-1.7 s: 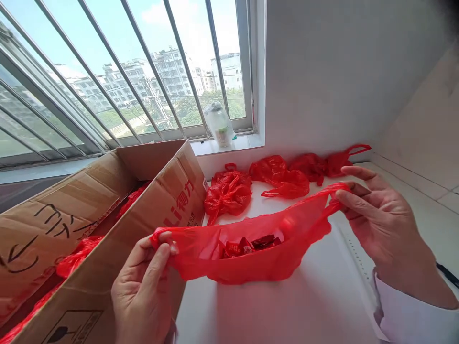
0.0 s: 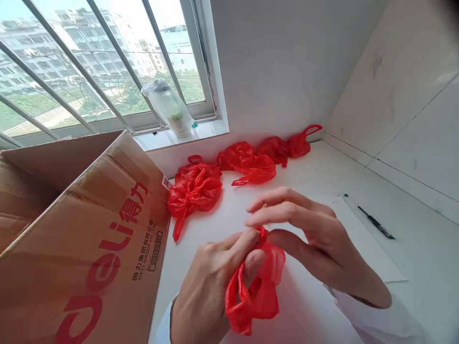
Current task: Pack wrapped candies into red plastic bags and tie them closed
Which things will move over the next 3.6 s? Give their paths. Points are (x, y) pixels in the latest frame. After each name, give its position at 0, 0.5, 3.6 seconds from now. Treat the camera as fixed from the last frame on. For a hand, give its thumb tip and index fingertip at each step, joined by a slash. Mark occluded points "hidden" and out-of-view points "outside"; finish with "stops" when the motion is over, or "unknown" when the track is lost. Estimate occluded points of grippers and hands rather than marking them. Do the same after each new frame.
red plastic bag filled with candies: (257, 282) (242, 263) (173, 236)
left hand: (261, 249)/(252, 274) (243, 220)/(250, 230) unknown
right hand: (267, 248)/(246, 238) (260, 210)/(260, 212) (194, 240)/(169, 230)

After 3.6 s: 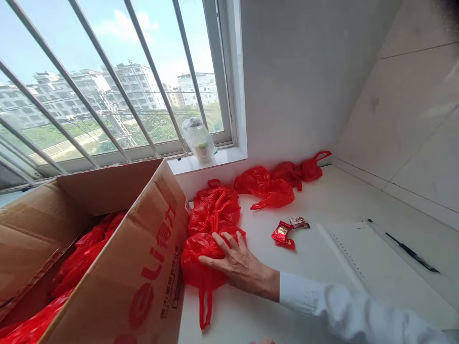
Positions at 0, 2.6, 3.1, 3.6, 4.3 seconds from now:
red plastic bag filled with candies: (205, 260) (223, 249) stops
small red plastic bag: (311, 169) (289, 308) (283, 306) (282, 302) (283, 297)
right hand: (222, 266)/(201, 253) (301, 288)/(295, 267) (291, 280)/(282, 284) (312, 268)/(304, 269) (314, 259)/(314, 261)

